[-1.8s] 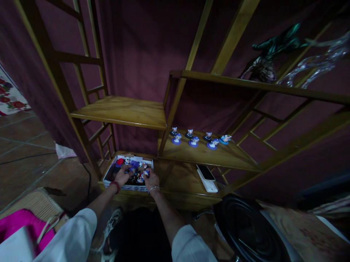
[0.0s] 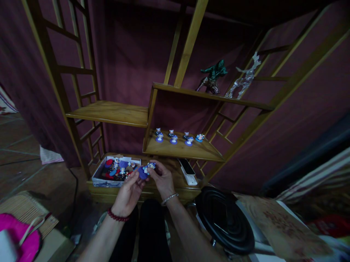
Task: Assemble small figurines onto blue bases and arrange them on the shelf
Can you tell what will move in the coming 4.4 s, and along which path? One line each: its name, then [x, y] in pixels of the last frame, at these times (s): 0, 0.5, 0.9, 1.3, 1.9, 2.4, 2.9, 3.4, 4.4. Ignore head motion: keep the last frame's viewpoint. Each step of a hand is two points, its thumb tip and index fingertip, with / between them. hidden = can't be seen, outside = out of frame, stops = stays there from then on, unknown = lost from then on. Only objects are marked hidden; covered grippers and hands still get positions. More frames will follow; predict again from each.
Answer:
purple and white figurine: [149, 167] [152, 167] [153, 167] [153, 167] [151, 168] [150, 170] [149, 173] [149, 177] [129, 176]
round blue-purple base: [143, 173] [145, 174] [147, 174] [146, 175] [146, 175] [146, 179] [145, 183] [146, 186] [125, 184]
left hand: [140, 173]/[143, 167] [143, 174]/[145, 172] [144, 173]/[146, 173] [143, 173]/[146, 173] [142, 172]/[144, 174] [142, 175]/[145, 174] [141, 177]/[144, 175] [141, 180]/[146, 182] [125, 180]/[123, 183]
right hand: [149, 169]/[149, 162] [151, 170]/[151, 162] [152, 171]/[152, 163] [152, 170]/[152, 162] [150, 171]/[149, 163] [149, 174]/[147, 164] [147, 178]/[145, 168] [147, 181]/[143, 171] [128, 177]/[128, 173]

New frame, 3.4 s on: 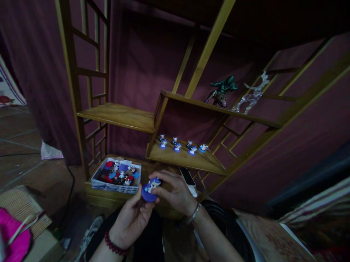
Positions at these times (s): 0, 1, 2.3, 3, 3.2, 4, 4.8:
purple and white figurine: [153, 185] [129, 181] [115, 167] [116, 165] [116, 166] [116, 164] [117, 163]
round blue-purple base: [148, 194] [125, 188] [112, 172] [114, 169] [114, 169] [115, 167] [116, 167]
left hand: [144, 187]/[150, 190] [125, 184]/[123, 188] [110, 172]/[113, 171] [113, 169]/[113, 166] [113, 169]/[112, 168] [114, 169]/[113, 166] [115, 168]/[115, 166]
right hand: [152, 190]/[148, 178] [128, 182]/[128, 177] [124, 176]/[126, 171] [121, 175]/[120, 174] [127, 170]/[125, 169] [122, 168]/[122, 165] [125, 164]/[123, 164]

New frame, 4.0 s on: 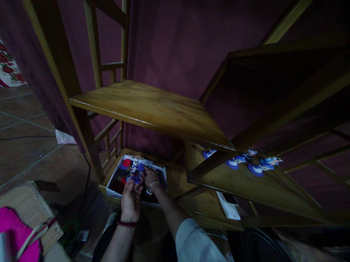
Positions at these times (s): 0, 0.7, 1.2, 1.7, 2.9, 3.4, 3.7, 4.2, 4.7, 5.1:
purple and white figurine: [137, 175] [138, 173] [138, 172] [139, 174] [147, 184] [163, 202] [176, 224] [196, 245] [202, 251] [207, 261]
round blue-purple base: [135, 180] [137, 179] [137, 179] [138, 180] [144, 188] [157, 209] [165, 228] [182, 255] outside outside
left hand: [134, 181]/[133, 178] [135, 181]/[135, 177] [135, 179]/[135, 176] [135, 181]/[134, 177] [146, 185]/[147, 178] [155, 207]/[158, 201] [161, 224]/[165, 220] [176, 252]/[181, 245] [181, 251]/[186, 252] outside
right hand: [143, 173]/[142, 169] [145, 168]/[142, 167] [141, 170]/[142, 166] [148, 162]/[145, 165] [160, 169]/[156, 183] [168, 190]/[165, 202] [180, 211]/[174, 217] [197, 255]/[188, 229] outside/[194, 236] outside/[196, 241]

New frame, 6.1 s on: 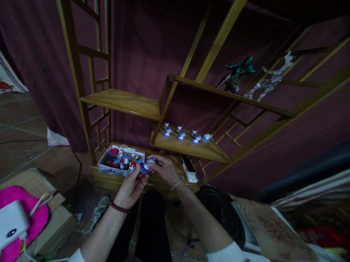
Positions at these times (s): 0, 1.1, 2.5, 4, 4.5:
purple and white figurine: [149, 164] [150, 164] [155, 169] [171, 174] [169, 171]
round blue-purple base: [144, 169] [145, 170] [151, 175] [169, 184] [169, 176]
left hand: [140, 165]/[145, 166] [141, 165]/[146, 167] [147, 170]/[149, 171] [171, 175]/[170, 172] [170, 170]/[169, 168]
right hand: [148, 164]/[147, 159] [150, 166]/[148, 160] [153, 172]/[151, 165] [169, 179]/[166, 168] [179, 168]/[177, 157]

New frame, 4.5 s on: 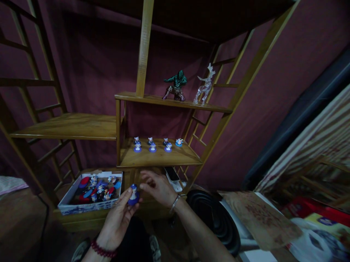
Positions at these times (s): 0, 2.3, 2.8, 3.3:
purple and white figurine: [133, 192] hidden hidden [143, 196]
round blue-purple base: [133, 199] hidden hidden [142, 202]
right hand: [141, 186]/[140, 174] [166, 142]/[164, 140] [165, 142]/[163, 139] [173, 141]/[172, 137]

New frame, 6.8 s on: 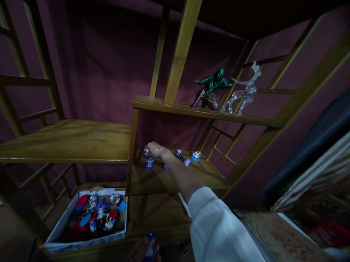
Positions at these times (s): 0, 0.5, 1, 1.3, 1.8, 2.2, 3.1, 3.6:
purple and white figurine: hidden hidden [153, 255] [150, 259] outside outside outside outside
right hand: [147, 156]/[145, 153] [147, 156]/[144, 153] [151, 150]/[148, 145] [152, 175]/[147, 168] outside outside outside outside

